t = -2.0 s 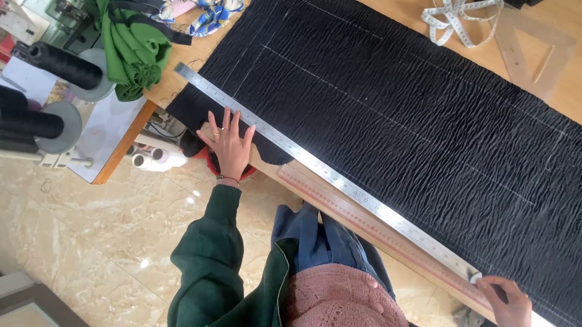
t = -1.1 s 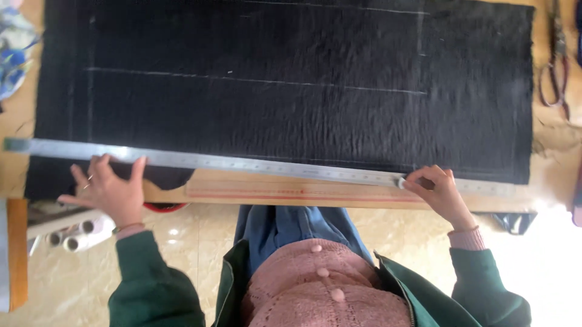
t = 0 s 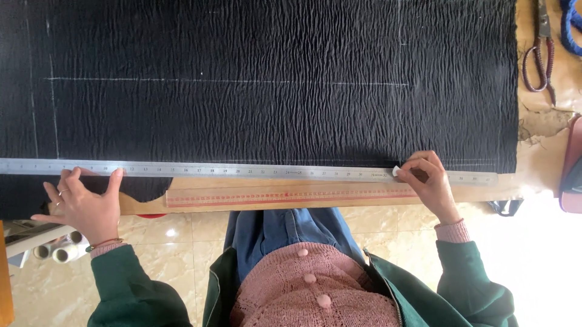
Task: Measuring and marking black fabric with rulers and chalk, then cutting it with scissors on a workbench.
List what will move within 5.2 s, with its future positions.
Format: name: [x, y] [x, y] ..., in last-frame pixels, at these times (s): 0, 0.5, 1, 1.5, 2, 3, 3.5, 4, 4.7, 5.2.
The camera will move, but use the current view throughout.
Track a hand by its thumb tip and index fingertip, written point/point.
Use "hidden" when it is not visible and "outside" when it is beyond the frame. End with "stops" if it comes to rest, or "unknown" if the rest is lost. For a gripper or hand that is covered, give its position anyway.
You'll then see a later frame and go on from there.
long steel ruler: [240, 171] [240, 169] [234, 168] [167, 174] [163, 171] [201, 170] [210, 170] [204, 168] [217, 168] [236, 169]
white tailor's chalk: [397, 171] [407, 157] [299, 129] [68, 153] [109, 155] [196, 160] [236, 161] [274, 161] hidden hidden
left hand: [119, 172]/[87, 174] [119, 169]/[89, 173] [121, 168]/[80, 170] [123, 166]/[77, 169] [126, 165]/[74, 168] [263, 198]/[235, 172] [274, 195]/[249, 172] [332, 204]/[311, 177] [348, 198]/[323, 174] [367, 207]/[352, 175]
right hand: [399, 173]/[401, 173] [408, 158]/[413, 160] [303, 131]/[302, 123] [65, 151]/[59, 152] [147, 162]/[157, 164] [196, 160]/[200, 160] [249, 161]/[259, 165] [274, 158]/[271, 162] [365, 161]/[366, 167] [345, 164]/[352, 166]

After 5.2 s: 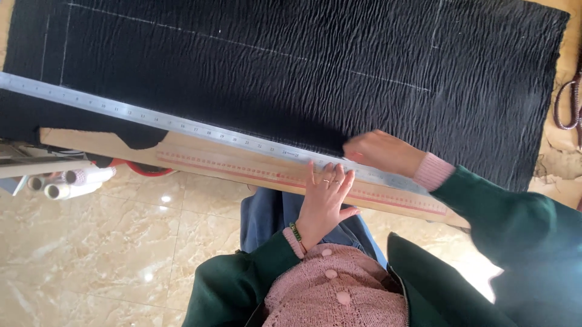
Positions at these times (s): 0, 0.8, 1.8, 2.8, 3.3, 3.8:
long steel ruler: [235, 140] [249, 144] [249, 143] [249, 143] [252, 146] [262, 117]
white tailor's chalk: hidden [436, 194] [429, 181] [425, 192] [423, 197] [493, 171]
left hand: [359, 209]/[352, 173] [359, 211]/[368, 182] [357, 210]/[365, 179] [363, 214]/[361, 176] [355, 191]/[356, 180] [312, 193]/[311, 180]
right hand: [347, 160]/[354, 164] [441, 196]/[441, 194] [434, 184]/[435, 182] [426, 183]/[422, 182] [426, 197]/[425, 194] [498, 174]/[494, 168]

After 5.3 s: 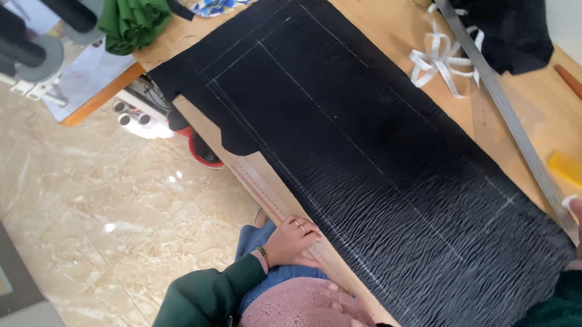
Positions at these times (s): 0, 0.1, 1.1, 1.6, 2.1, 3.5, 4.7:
long steel ruler: hidden [497, 82] hidden hidden hidden [521, 100] [521, 100]
clear ruler with red markings: [296, 234] [299, 231] [349, 254] [332, 256] [302, 248] outside outside
white tailor's chalk: hidden [564, 206] outside [329, 307] [314, 309] outside hidden
left hand: [323, 269]/[318, 238] [328, 264]/[323, 233] [320, 270]/[331, 244] [322, 270]/[329, 255] [309, 278]/[316, 263] outside outside

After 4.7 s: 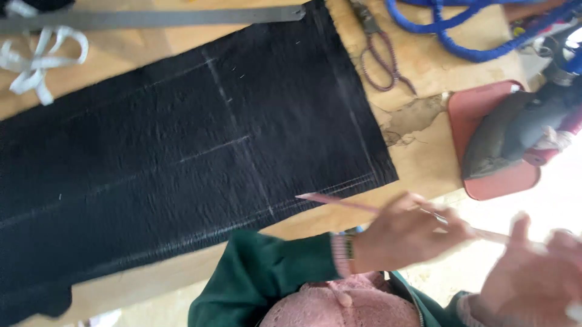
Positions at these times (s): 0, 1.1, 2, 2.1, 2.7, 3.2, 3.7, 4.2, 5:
clear ruler with red markings: [436, 221] [287, 224] [292, 229] [292, 230] [292, 231] [285, 233] [287, 227] [290, 220] [365, 153]
white tailor's chalk: hidden [353, 245] [398, 166] [396, 169] [394, 170] [375, 180] [370, 209] [364, 240] [388, 236]
left hand: [442, 218]/[451, 212] [279, 228]/[288, 221] [241, 258]/[239, 254] [242, 259]/[241, 254] [243, 258]/[241, 255] [242, 255]/[240, 251] [241, 246]/[239, 245] [268, 217]/[264, 208] [367, 149]/[359, 116]
right hand: [578, 288]/outside [353, 244]/[359, 243] [404, 171]/[400, 162] [404, 171]/[401, 168] [406, 168]/[396, 170] [387, 179]/[378, 182] [329, 204]/[320, 209] [365, 242]/[369, 239] [391, 239]/[391, 241]

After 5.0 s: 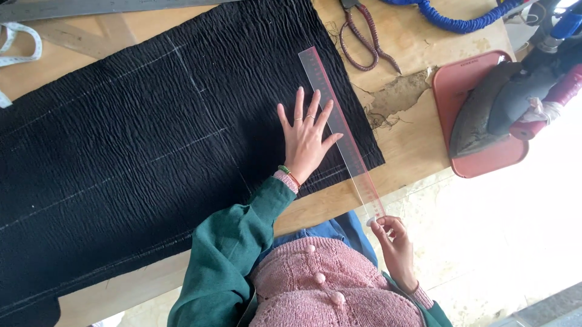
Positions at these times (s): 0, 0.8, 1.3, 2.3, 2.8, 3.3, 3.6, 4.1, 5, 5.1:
clear ruler with red markings: [342, 138] [352, 149] [352, 151] [355, 163] [357, 160] [320, 174] [197, 147] [190, 104] stops
white tailor's chalk: [370, 222] [380, 233] [387, 228] [384, 181] [382, 157] [403, 181] [349, 117] [335, 63] [343, 64] [342, 64]
left hand: [342, 135]/[332, 100] [348, 142]/[342, 117] [349, 145]/[340, 121] [350, 149]/[328, 92] [354, 176]/[360, 141] [318, 189]/[310, 162] [179, 168]/[155, 151] [161, 127]/[138, 112] [156, 132]/[132, 119] [155, 131]/[130, 119]
right hand: [373, 224]/[373, 226] [382, 235]/[381, 238] [389, 229]/[390, 225] [344, 55]/[342, 60] [386, 165]/[390, 160] [406, 183]/[409, 186] [351, 118]/[354, 108] [337, 61]/[340, 65] [346, 64]/[349, 67] [346, 64]/[349, 67]

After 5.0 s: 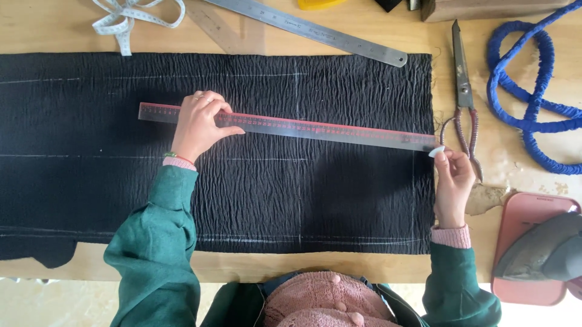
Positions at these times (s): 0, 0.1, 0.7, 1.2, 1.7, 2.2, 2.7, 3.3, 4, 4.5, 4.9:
clear ruler with red markings: [289, 128] [286, 127] [284, 126] [282, 126] [279, 124] [278, 125] [276, 126] [276, 126] [243, 213] [240, 158] [270, 121]
white tailor's chalk: [436, 151] [435, 150] [424, 144] [316, 119] [304, 119] [298, 119] [337, 173] [391, 249] [326, 261] [366, 177] [439, 126]
left hand: [241, 132]/[227, 114] [241, 132]/[227, 113] [237, 129]/[225, 112] [272, 141]/[263, 120] [330, 174]/[323, 137] [331, 170]/[324, 136] [339, 171]/[327, 131] [318, 138]/[310, 122] [249, 220]/[227, 209] [222, 149]/[225, 144] [246, 113]/[239, 113]
right hand: [440, 152]/[441, 155] [440, 152]/[441, 155] [424, 144]/[429, 147] [320, 117]/[321, 118] [303, 117]/[306, 117] [302, 117]/[307, 114] [444, 130]/[435, 132] [392, 252]/[394, 250] [325, 266]/[331, 262] [369, 179]/[373, 176] [439, 126]/[443, 124]

